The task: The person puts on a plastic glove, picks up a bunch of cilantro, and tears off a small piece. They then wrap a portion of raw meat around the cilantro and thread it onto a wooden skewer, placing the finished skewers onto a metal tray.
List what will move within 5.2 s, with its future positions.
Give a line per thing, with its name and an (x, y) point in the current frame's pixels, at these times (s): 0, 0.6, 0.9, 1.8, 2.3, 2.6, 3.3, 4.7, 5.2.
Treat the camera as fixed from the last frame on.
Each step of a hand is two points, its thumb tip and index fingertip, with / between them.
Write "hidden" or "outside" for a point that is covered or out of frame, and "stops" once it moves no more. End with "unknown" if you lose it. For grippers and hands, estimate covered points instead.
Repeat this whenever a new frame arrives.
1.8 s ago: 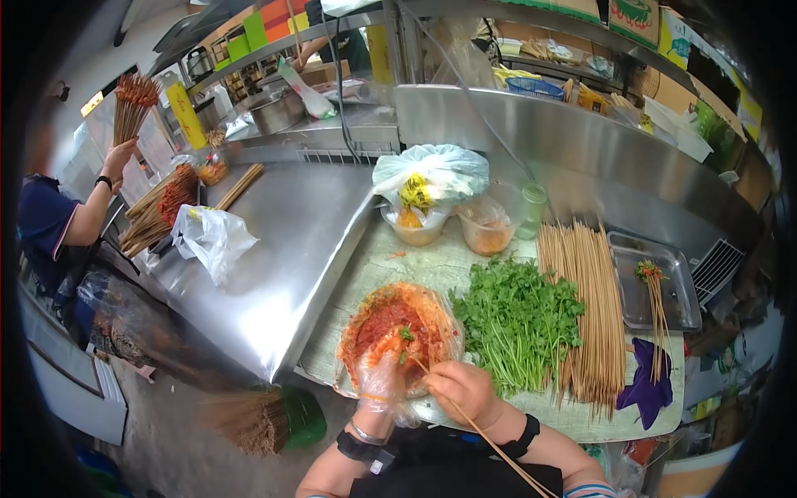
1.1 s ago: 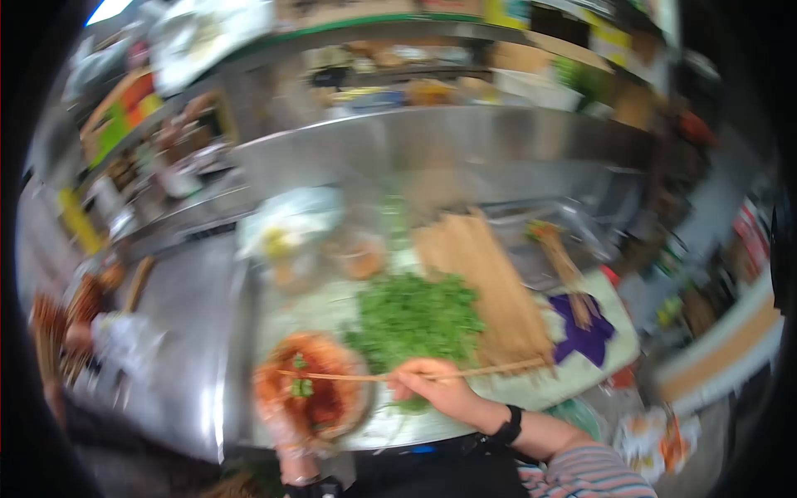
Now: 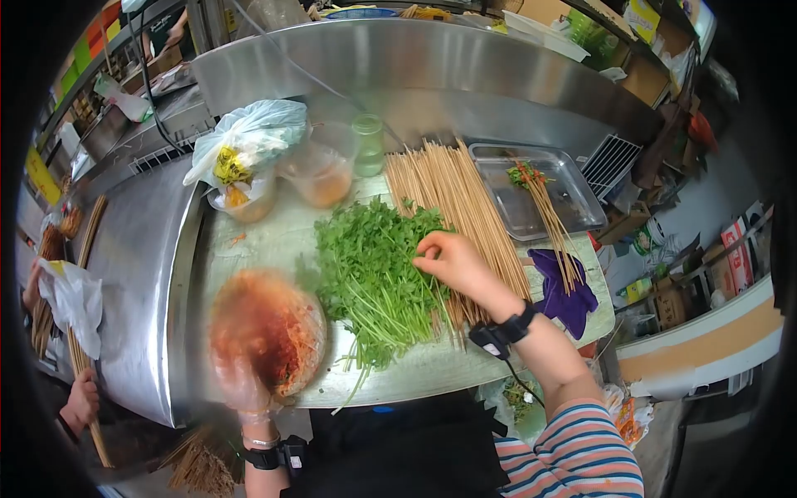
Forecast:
cilantro sprig: hidden (429, 258) (396, 251) (416, 233) (312, 322) (327, 350) (320, 349) (355, 362) (356, 363)
piece of marinated raw meat: hidden hidden hidden hidden (310, 338) (306, 358) (295, 360) (227, 348) (250, 346)
left hand: (238, 348)/(226, 328) (238, 349)/(229, 326) (238, 347)/(229, 327) (240, 346)/(238, 330) (312, 355)/(312, 345) (313, 362)/(315, 342) (308, 367)/(304, 356) (231, 349)/(235, 346) (246, 348)/(249, 324)
right hand: (417, 261)/(424, 254) (423, 271)/(422, 277) (391, 286)/(394, 290) (408, 264)/(407, 265) (351, 341)/(364, 338) (344, 357)/(356, 351) (322, 357)/(320, 345) (368, 358)/(369, 352) (371, 361)/(371, 355)

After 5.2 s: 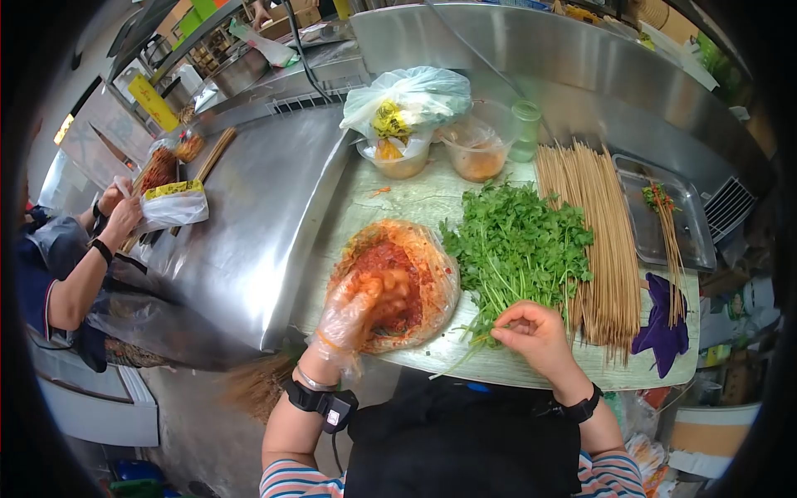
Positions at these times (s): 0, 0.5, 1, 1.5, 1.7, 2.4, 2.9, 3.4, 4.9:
cilantro sprig: (483, 334) (429, 326) (433, 297) (420, 289) (418, 287) (410, 286) (437, 314) (438, 303) (404, 276)
piece of marinated raw meat: (384, 291) (404, 315) (414, 301) (410, 296) (409, 294) (396, 299) (416, 317) (420, 307) (398, 291)
pair of wooden skewers: hidden hidden hidden hidden (623, 238) (529, 295) (555, 278) (565, 277) (534, 388)
left hand: (381, 293)/(389, 270) (401, 295)/(419, 291) (418, 309)/(423, 290) (399, 299)/(399, 280) (402, 297)/(406, 280) (395, 300)/(400, 278) (421, 323)/(430, 313) (423, 315)/(426, 294) (382, 291)/(388, 272)
right hand: (497, 335)/(499, 329) (449, 328)/(454, 323) (491, 291)/(494, 279) (612, 246)/(618, 249) (617, 239)/(620, 243) (486, 308)/(477, 305) (531, 262)/(511, 275) (525, 269)/(505, 285) (458, 338)/(451, 328)

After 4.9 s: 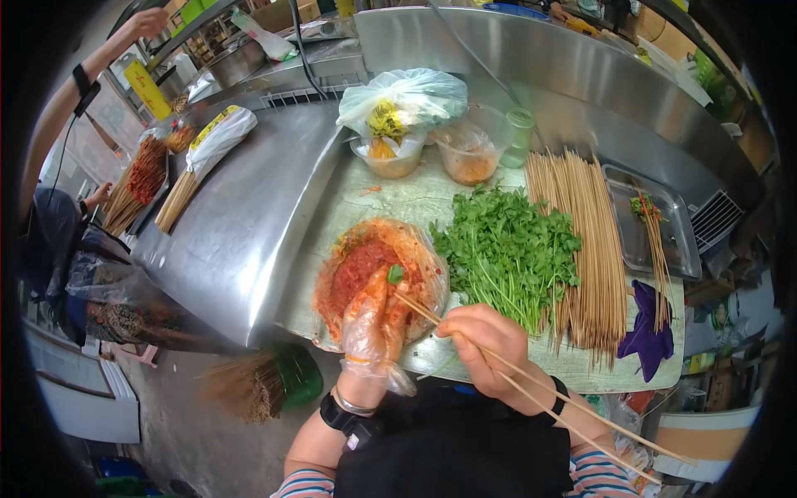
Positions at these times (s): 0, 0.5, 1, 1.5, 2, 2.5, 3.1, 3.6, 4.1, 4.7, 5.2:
cilantro sprig: (396, 274) (383, 271) (393, 278) (461, 212) (649, 206) stops
piece of marinated raw meat: (390, 289) (380, 288) (384, 291) (453, 208) (653, 204) stops
pair of wooden skewers: (529, 386) (509, 400) (453, 384) (568, 283) (667, 243) (659, 262) stops
left hand: (374, 288)/(379, 270) (365, 284)/(368, 266) (369, 297)/(375, 278) (345, 272)/(329, 247) (351, 286)/(337, 258) (355, 279)/(348, 255) (349, 284)/(346, 263) stops
right hand: (452, 336)/(446, 326) (437, 343)/(430, 333) (401, 333)/(395, 325) (586, 290)/(573, 279) (678, 248)/(671, 243) (526, 265)/(526, 259) (477, 281)/(491, 268) (518, 249)/(520, 246) (516, 257)/(517, 243) (482, 291)/(492, 279) (499, 251)/(495, 255)

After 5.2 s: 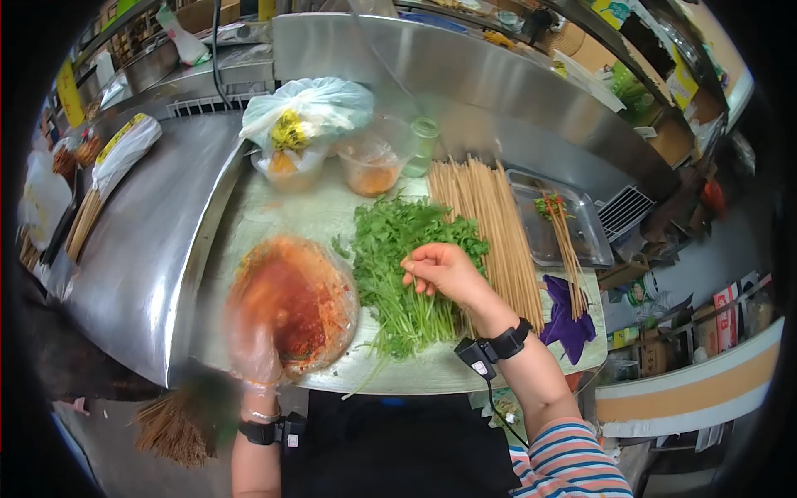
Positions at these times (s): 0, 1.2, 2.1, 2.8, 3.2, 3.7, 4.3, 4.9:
cilantro sprig: (406, 264) (385, 331) (361, 350) (390, 358) (388, 358) (377, 354) (324, 330) (314, 309)
piece of marinated raw meat: hidden (369, 349) (341, 349) (251, 291) (238, 280) (270, 299) (305, 325) (295, 316)
left hand: (263, 312)/(260, 290) (386, 358)/(379, 342) (342, 360)/(340, 345) (259, 303)/(256, 295) (243, 280)/(251, 286) (278, 309)/(278, 293) (316, 335)/(320, 313) (299, 317)/(290, 301)
right hand: (408, 263)/(404, 266) (390, 338)/(379, 324) (371, 352)/(369, 340) (403, 360)/(405, 351) (403, 361)/(405, 351) (392, 354)/(389, 347) (337, 328)/(335, 320) (509, 249)/(516, 249)

